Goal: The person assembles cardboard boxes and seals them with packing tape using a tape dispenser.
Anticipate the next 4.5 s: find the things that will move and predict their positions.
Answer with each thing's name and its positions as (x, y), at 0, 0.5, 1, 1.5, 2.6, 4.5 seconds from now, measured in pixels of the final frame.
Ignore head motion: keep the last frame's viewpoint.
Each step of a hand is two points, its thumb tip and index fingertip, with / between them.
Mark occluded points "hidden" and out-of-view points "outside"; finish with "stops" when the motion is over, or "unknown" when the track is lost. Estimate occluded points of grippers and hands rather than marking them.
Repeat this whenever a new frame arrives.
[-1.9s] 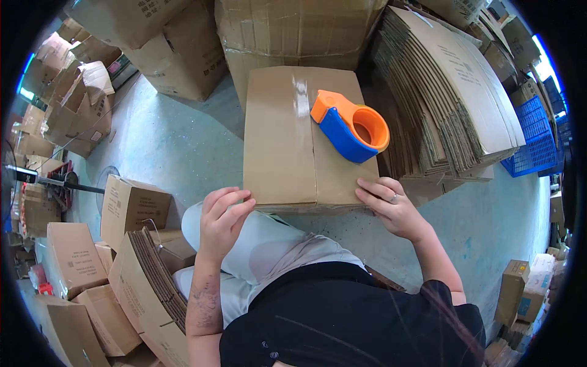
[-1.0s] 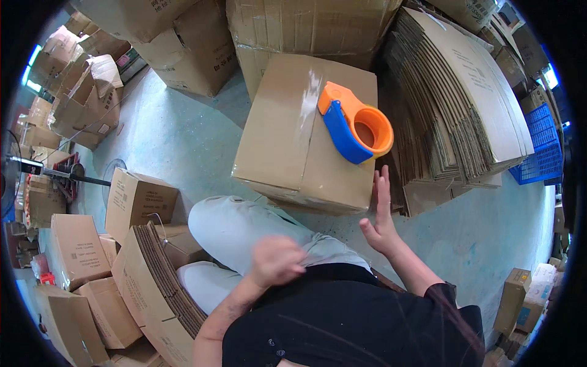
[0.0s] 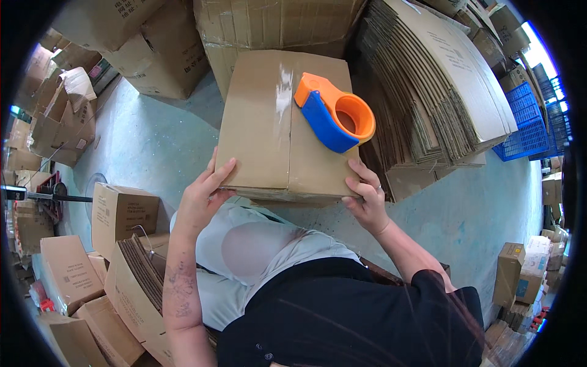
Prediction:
orange and blue tape dispenser: (335, 113) (335, 113) (330, 110) (342, 33) (365, 214) (334, 200)
left hand: (231, 196)/(234, 161) (232, 194)/(234, 159) (232, 200)/(232, 161) (263, 207)/(229, 195) (259, 60)/(250, 63) (295, 248)/(292, 200)
right hand: (345, 197)/(349, 181) (332, 202)/(351, 178) (321, 141)/(347, 121) (337, 53)/(341, 52) (365, 247)/(346, 237) (352, 214)/(343, 199)

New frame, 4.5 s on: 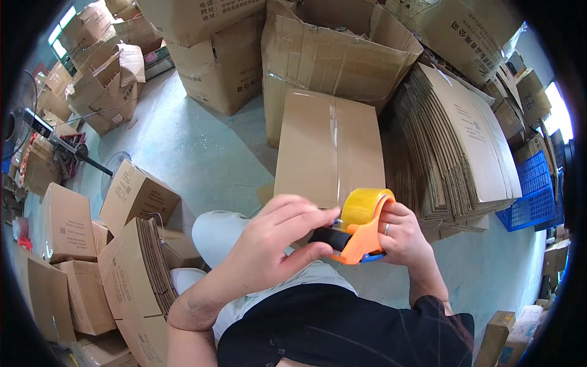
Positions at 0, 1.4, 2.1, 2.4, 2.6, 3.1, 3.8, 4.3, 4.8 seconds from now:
sealed brown cardboard box: (330, 156) (330, 156) (330, 156) (330, 156) (330, 156) (330, 156) (321, 159) (317, 157) (325, 158)
orange and blue tape dispenser: (356, 228) (383, 206) (389, 205) (388, 205) (387, 205) (384, 205) (446, 226) (410, 220) (400, 219)
left hand: (324, 252)/(332, 214) (239, 196)/(234, 206) (279, 208)/(276, 219) (281, 207)/(282, 221) (282, 206)/(282, 222) (297, 169)/(296, 148) (320, 204)/(333, 177) (315, 208)/(331, 181) (329, 206)/(343, 180)
right hand: (365, 245)/(361, 230) (395, 208)/(395, 211) (398, 206)/(399, 207) (397, 207)/(401, 209) (396, 206)/(400, 209) (391, 208)/(392, 208) (455, 236)/(456, 236) (412, 226)/(421, 228) (389, 219)/(405, 217)

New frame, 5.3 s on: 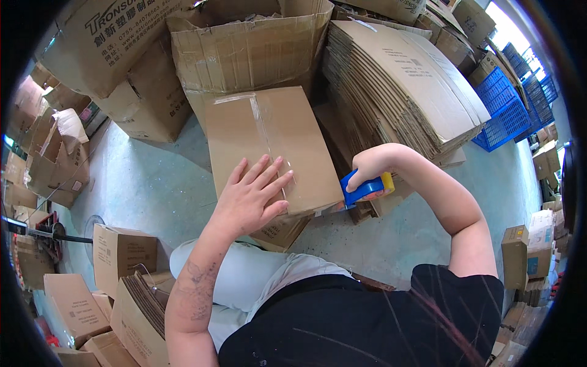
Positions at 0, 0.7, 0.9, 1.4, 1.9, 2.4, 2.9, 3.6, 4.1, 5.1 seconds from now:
orange and blue tape dispenser: (366, 187) (369, 204) (284, 123) (274, 125) stops
left hand: (284, 203)/(289, 172) (275, 195)/(279, 175) (259, 192)/(264, 188) (281, 215)/(263, 202) (240, 228)/(237, 213) (236, 242)/(220, 206) (215, 233)/(233, 216) (249, 225)/(239, 210) (263, 226)/(231, 205) (249, 230)/(217, 197)
right hand: (351, 192)/(368, 189) (385, 217)/(386, 202) (305, 154)/(314, 140) (290, 217)/(288, 178) (333, 201)/(309, 192) (348, 187)/(324, 180) (349, 198)/(325, 184) (346, 195)/(323, 181) (341, 196)/(322, 180) (330, 204)/(325, 181)

